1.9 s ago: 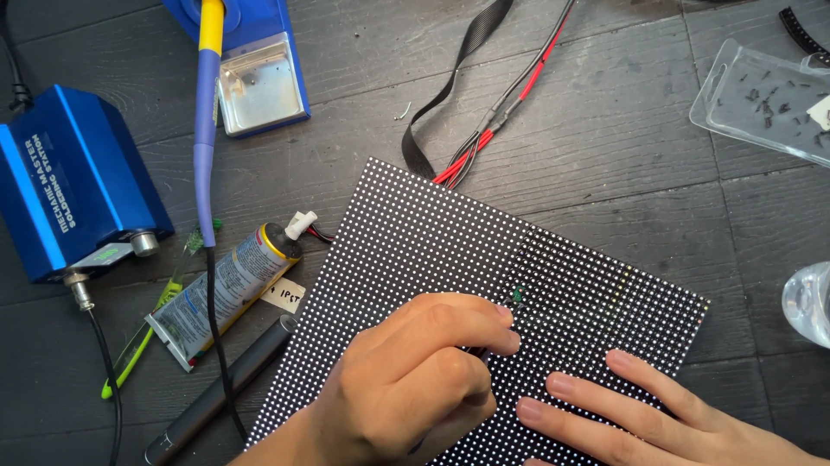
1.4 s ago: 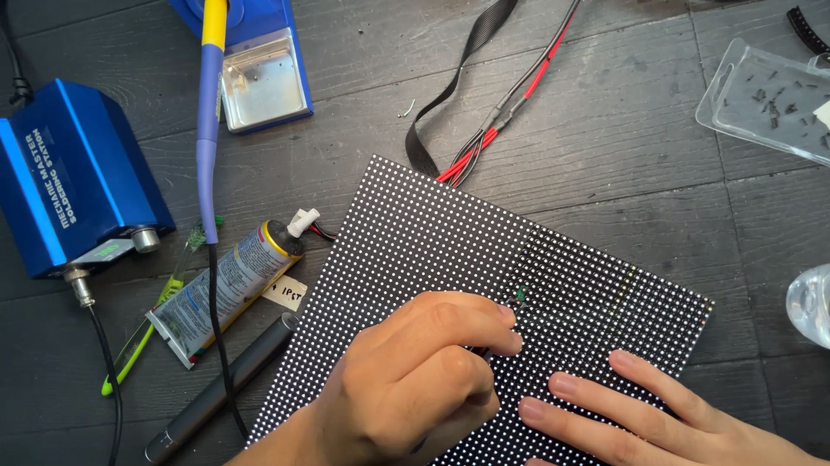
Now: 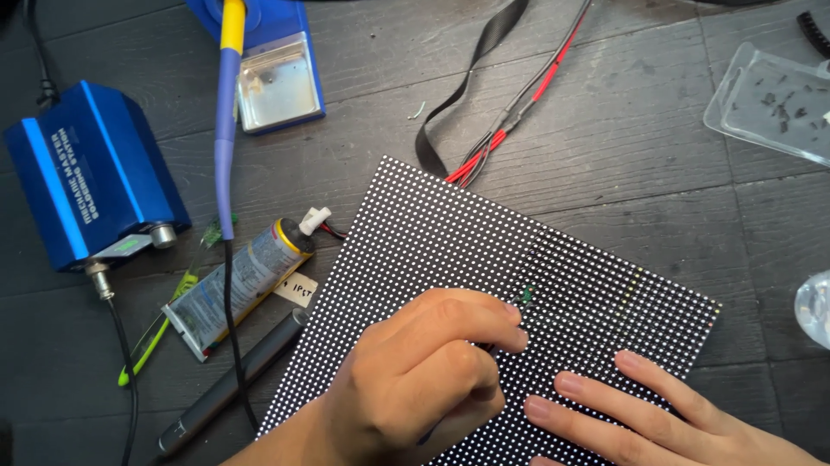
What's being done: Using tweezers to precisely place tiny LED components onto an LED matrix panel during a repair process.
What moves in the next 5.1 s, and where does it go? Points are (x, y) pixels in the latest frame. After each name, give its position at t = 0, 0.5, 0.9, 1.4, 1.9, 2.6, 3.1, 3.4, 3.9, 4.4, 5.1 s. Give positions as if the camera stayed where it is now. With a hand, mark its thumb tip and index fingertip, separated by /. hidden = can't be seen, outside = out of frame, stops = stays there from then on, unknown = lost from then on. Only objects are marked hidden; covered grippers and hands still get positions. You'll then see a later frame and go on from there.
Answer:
curved metal tweezers: (485, 349) (483, 354) (489, 352) (495, 355) (506, 365) (516, 360) (524, 365) (528, 365) stops
left hand: (498, 366)/(477, 386) (497, 373)/(475, 388) (505, 359)/(484, 388) (508, 357)/(488, 390) (532, 384)/(500, 395) (532, 361)/(512, 387) (539, 356)/(517, 385) (546, 366)/(518, 392) (551, 373)/(519, 391) stops
right hand: (606, 460)/(532, 442) (595, 465)/(527, 443) outside/(538, 442) outside/(545, 441) outside/(550, 442) outside/(568, 444) outside/(570, 443) stops

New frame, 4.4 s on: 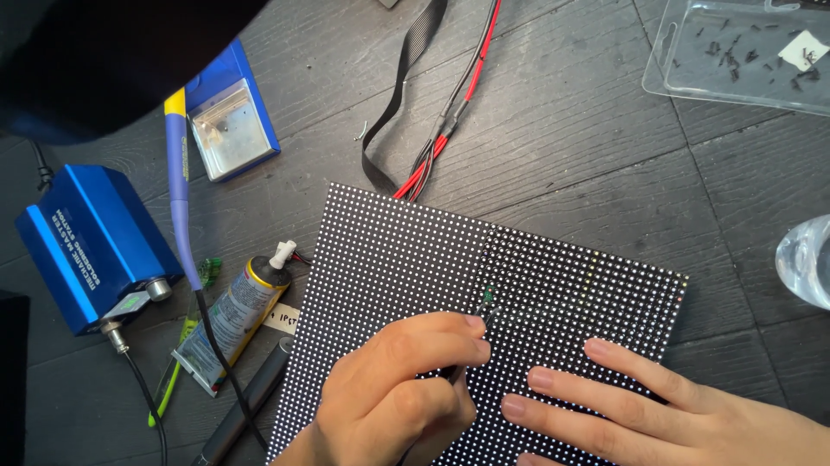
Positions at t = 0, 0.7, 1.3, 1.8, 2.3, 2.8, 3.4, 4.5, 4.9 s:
curved metal tweezers: (449, 375) (449, 376) (442, 375) (436, 368) (440, 377) (434, 369) (434, 370) (412, 360) (409, 358)
left hand: (464, 381)/(446, 398) (465, 381)/(442, 403) (457, 371)/(437, 402) (452, 358)/(431, 398) (451, 366)/(433, 403) (449, 358)/(432, 397) (446, 357)/(428, 399) (447, 343)/(420, 380) (444, 343)/(420, 376)

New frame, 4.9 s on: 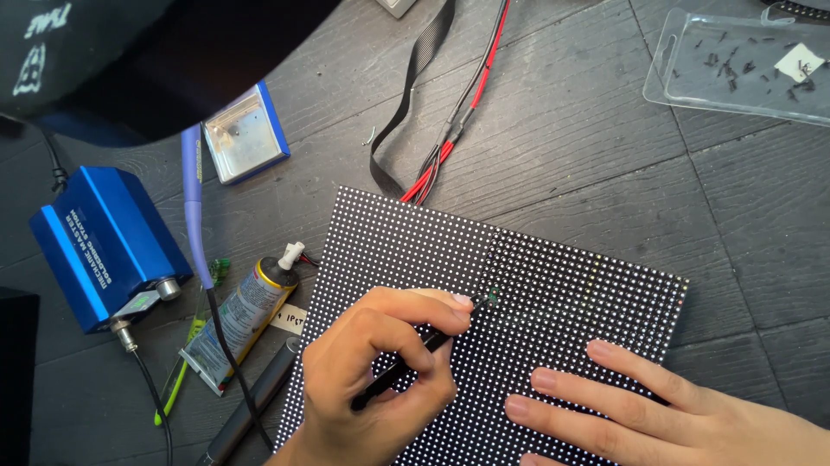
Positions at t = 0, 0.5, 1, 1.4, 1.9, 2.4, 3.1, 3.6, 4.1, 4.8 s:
curved metal tweezers: (419, 353) (419, 355) (419, 355) (416, 356) (446, 373) (448, 368) (404, 352) (437, 352) (404, 329) (393, 223)
left hand: (452, 340)/(430, 370) (451, 338)/(428, 370) (452, 337)/(425, 372) (451, 338)/(425, 371) (466, 371)/(447, 396) (468, 371)/(449, 392) (441, 342)/(416, 369) (468, 362)/(456, 385) (439, 353)/(416, 355) (398, 402)/(394, 345)
right hand: outside/(514, 446) outside/(516, 445) outside/(516, 444) outside/(514, 442) outside/(519, 442) outside/(520, 442) outside/(520, 453) outside/(523, 461) outside outside

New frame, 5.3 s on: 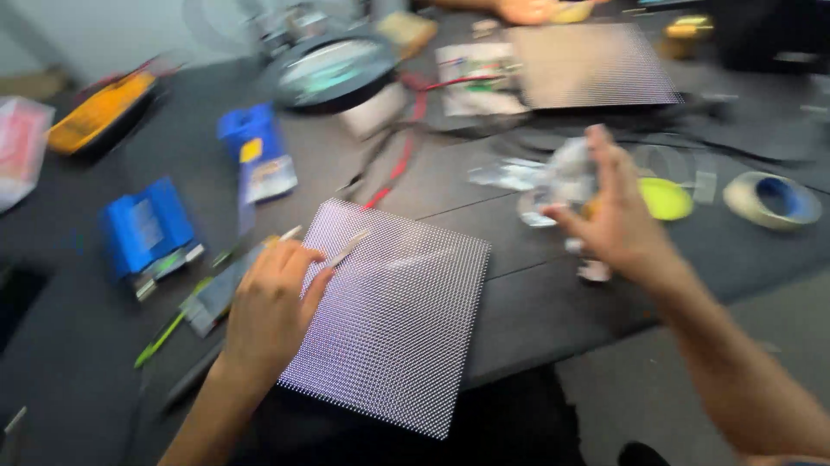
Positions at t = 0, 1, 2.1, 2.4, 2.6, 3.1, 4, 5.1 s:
green toothbrush: (182, 315) (180, 283) (323, 243) (320, 222) (325, 230) (343, 238) (361, 225) (342, 228)
clear plastic spray bottle: (555, 188) (551, 293) (513, 294) (466, 278) (447, 274) (467, 291) (469, 282) (460, 314)
left hand: (329, 277)/(317, 266) (158, 320)/(158, 328) (331, 230)/(299, 260) (334, 216)/(304, 236) (336, 224)/(299, 242) (351, 236)/(307, 243) (349, 241)/(309, 234) (356, 230)/(320, 228)
right hand: (549, 214)/(591, 136) (529, 315)/(552, 245) (493, 328)/(482, 257) (448, 299)/(409, 250) (437, 290)/(387, 251) (435, 333)/(400, 260) (441, 362)/(391, 286) (437, 365)/(403, 289)

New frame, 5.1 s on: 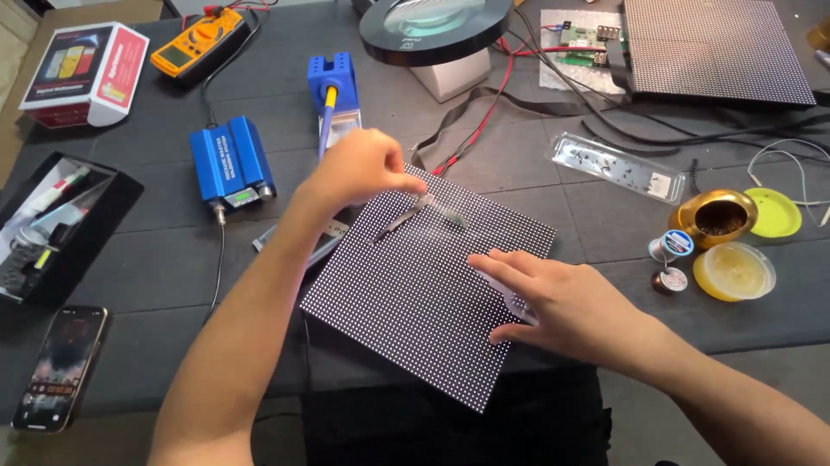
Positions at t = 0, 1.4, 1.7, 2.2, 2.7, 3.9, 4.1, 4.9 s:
curved metal tweezers: (403, 219) (403, 219) (403, 219) (403, 219) (403, 219) (414, 209) (410, 216) (437, 236)
green toothbrush: (412, 192) (375, 171) (237, 235) (237, 265) stops
clear plastic spray bottle: (519, 298) (527, 299) (620, 229) (617, 207) stops
round tub of yellow flux: (734, 272) (734, 272) (734, 272) (734, 272) (734, 272) (495, 183) stops
left hand: (433, 196)/(397, 188) (399, 175)/(364, 180) (213, 259)/(210, 256) (217, 315)/(226, 298) (397, 245)/(394, 233) (434, 181)/(443, 187) (433, 180)/(441, 183) (448, 192)/(453, 187)
right hand: (495, 344)/(474, 263) (501, 344)/(484, 261) (585, 253)/(621, 179) (630, 270)/(715, 217) (747, 360)/(745, 349) (484, 213)/(494, 151) (489, 213)/(498, 152) (489, 211)/(499, 157)

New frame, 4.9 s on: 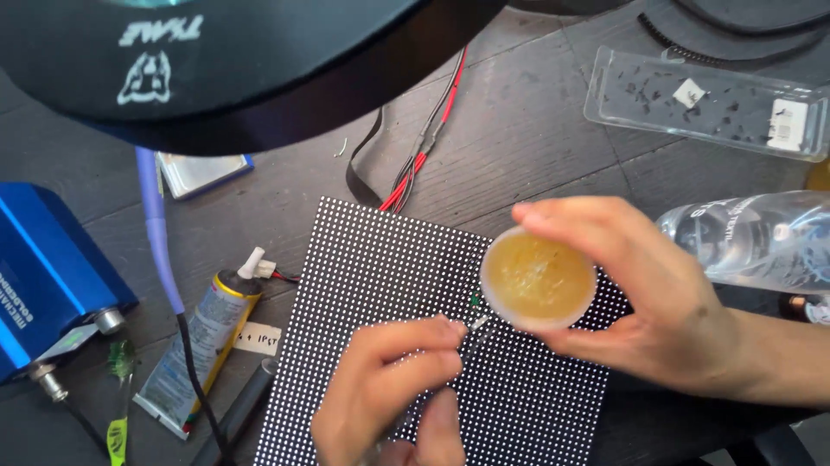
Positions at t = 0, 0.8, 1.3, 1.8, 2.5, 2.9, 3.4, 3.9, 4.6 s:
curved metal tweezers: (434, 378) (461, 393) (459, 395) (462, 382) (437, 385) (462, 386) (414, 385) (432, 382) (438, 374)
round tub of yellow flux: (538, 278) (527, 302) (528, 298) (526, 299) (536, 276) (533, 302) (545, 249) (558, 190) (554, 193)
left hand: (448, 367)/(458, 362) (475, 386)/(487, 366) (472, 394)/(487, 371) (475, 380)/(487, 365) (455, 383)/(458, 374) (477, 397)/(487, 371) (439, 382)/(437, 374) (455, 373)/(462, 369) (462, 361)/(466, 364)
right hand: (526, 323)/(534, 221) (517, 343)/(522, 258) (516, 340)/(521, 252) (514, 342)/(519, 255) (516, 321)/(535, 226) (513, 343)/(532, 257) (524, 300)/(552, 185) (543, 243)/(563, 126) (550, 314)/(536, 284)

